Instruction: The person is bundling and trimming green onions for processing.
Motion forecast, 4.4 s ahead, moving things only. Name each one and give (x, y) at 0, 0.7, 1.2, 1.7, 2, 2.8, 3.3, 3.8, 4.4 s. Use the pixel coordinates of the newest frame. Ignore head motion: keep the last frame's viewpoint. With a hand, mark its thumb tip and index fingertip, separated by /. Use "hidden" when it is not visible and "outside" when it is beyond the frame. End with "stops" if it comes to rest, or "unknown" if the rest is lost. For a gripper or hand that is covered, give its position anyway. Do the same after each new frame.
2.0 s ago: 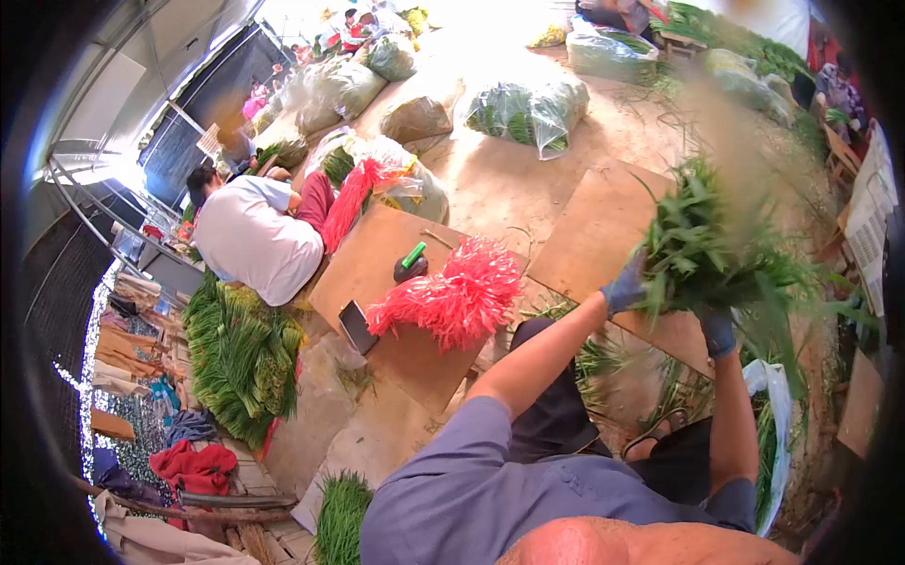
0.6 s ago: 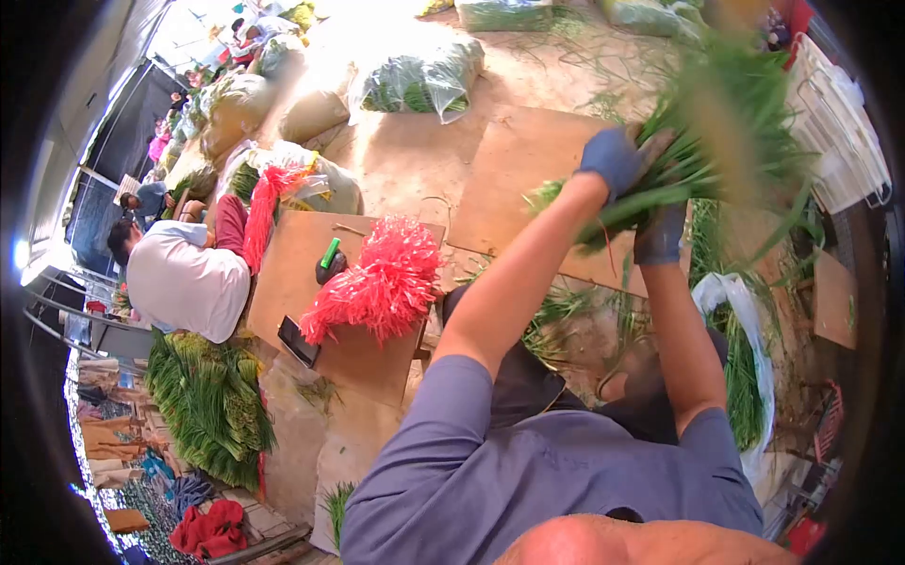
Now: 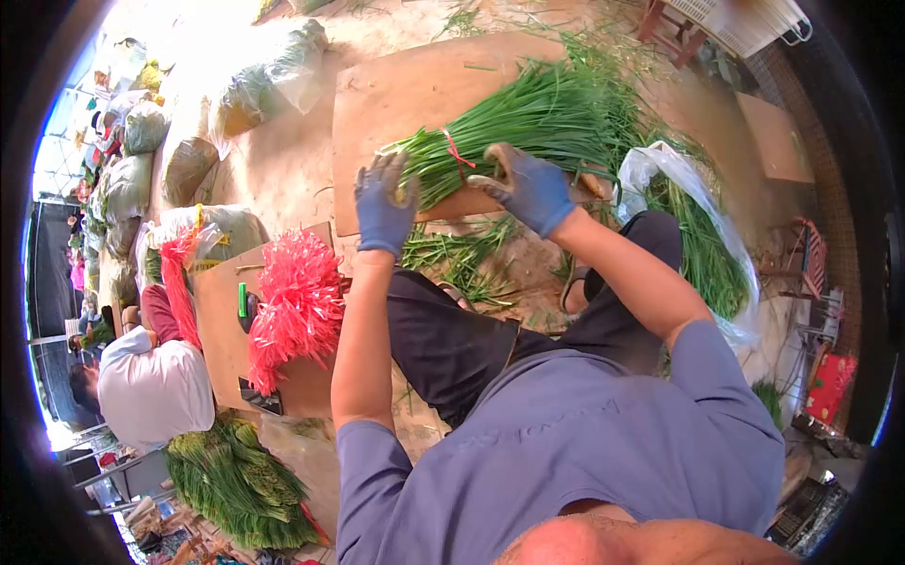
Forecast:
green onion bundle tied with red band: (502, 130) (492, 133) (477, 124) (484, 135) (482, 99) (471, 144) (456, 126) (465, 116) (471, 114)
cleaver with wooden handle: (583, 184) (583, 184) (583, 184) (583, 184) (583, 184) (561, 118) (585, 129) (558, 127) (566, 123)
left hand: (413, 177)/(400, 153) (462, 169)/(438, 131) (440, 156)/(428, 121) (440, 151)/(433, 136) (446, 148)/(421, 141) (535, 178)/(529, 120) (528, 131)/(515, 102) (535, 134)/(521, 106) (525, 131)/(518, 100)
right hand: (479, 175)/(496, 172) (444, 138)/(440, 147) (446, 95)/(439, 103) (436, 185)/(441, 181) (505, 198)/(502, 182) (570, 151)/(568, 125) (590, 183)/(597, 157) (570, 183)/(577, 159) (574, 158)/(574, 150)

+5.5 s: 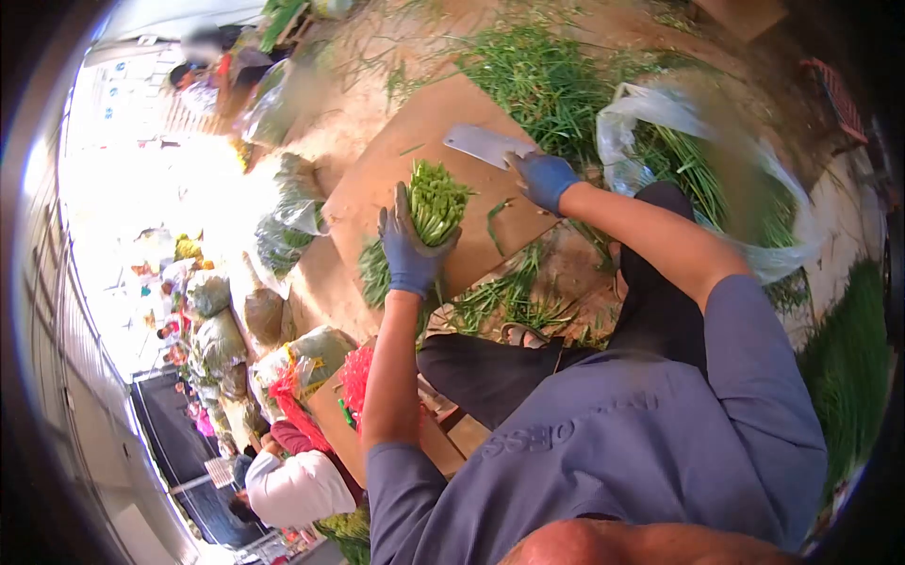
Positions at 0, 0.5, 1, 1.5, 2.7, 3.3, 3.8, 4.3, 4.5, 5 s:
green onion bundle tied with red band: (420, 226) (456, 349) (493, 402) (502, 418) (485, 416) (440, 437) (403, 487) outside outside (541, 541)
left hand: (457, 231)/(398, 184) (491, 353)/(415, 299) (473, 399)/(435, 349) (450, 416)/(441, 344) (435, 424)/(425, 367) (424, 434)/(373, 403) (370, 526)/(332, 508) outside outside (538, 548)/(533, 543)
right hand: (519, 189)/(512, 153) (448, 316)/(448, 289) (381, 382)/(385, 360) (489, 405)/(479, 368) (444, 398)/(439, 371) (409, 387)/(415, 376) (453, 473)/(399, 407) outside (464, 529)/(439, 529) (469, 483)/(462, 479)

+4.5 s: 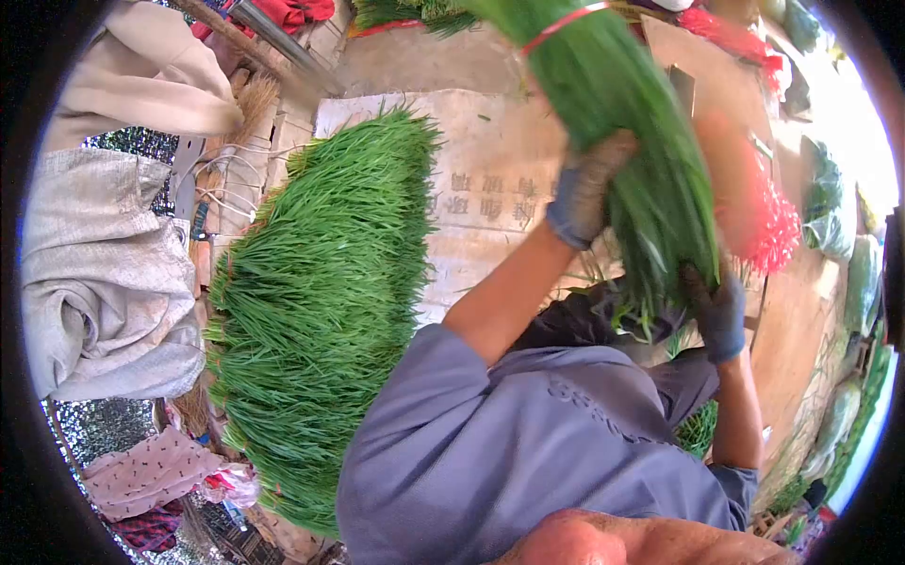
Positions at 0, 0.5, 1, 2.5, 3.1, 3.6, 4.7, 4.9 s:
green onion bundle tied with red band: (622, 127) (483, 213) (453, 250) hidden hidden hidden hidden hidden
left hand: (623, 136)/(631, 118) (475, 205)/(480, 193) (426, 239)/(430, 227) (389, 266)/(383, 258) (296, 250)/(294, 246) (303, 250)/(295, 244) stops
right hand: (692, 273)/(710, 232) (692, 284)/(691, 265) (726, 280)/(721, 262) (731, 291)/(729, 274) (732, 303)/(729, 287) (731, 299)/(728, 286) (723, 303)/(722, 289) (724, 303)/(722, 289)

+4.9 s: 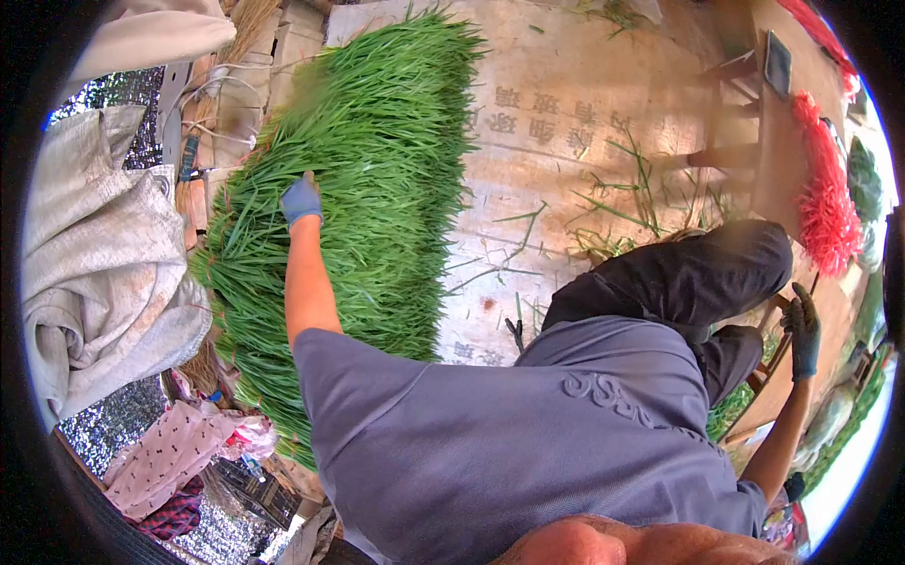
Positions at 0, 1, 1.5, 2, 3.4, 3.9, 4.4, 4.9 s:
loose handful of green onions: hidden hidden hidden hidden hidden (654, 517) (699, 528) (732, 524)
left hand: (318, 183)/(309, 174) (403, 184)/(400, 184) (643, 231)/(650, 214) (785, 325)/(777, 319) (744, 449)/(758, 445) (670, 511)/(669, 508) (711, 542)/(709, 538) (749, 542)/(747, 538)
right hand: (795, 303)/(794, 286) (795, 309)/(791, 294) (794, 324)/(792, 308) (803, 391)/(830, 383) (615, 497)/(612, 502) (644, 511)/(644, 522) (602, 451)/(593, 453) (613, 436)/(611, 445)

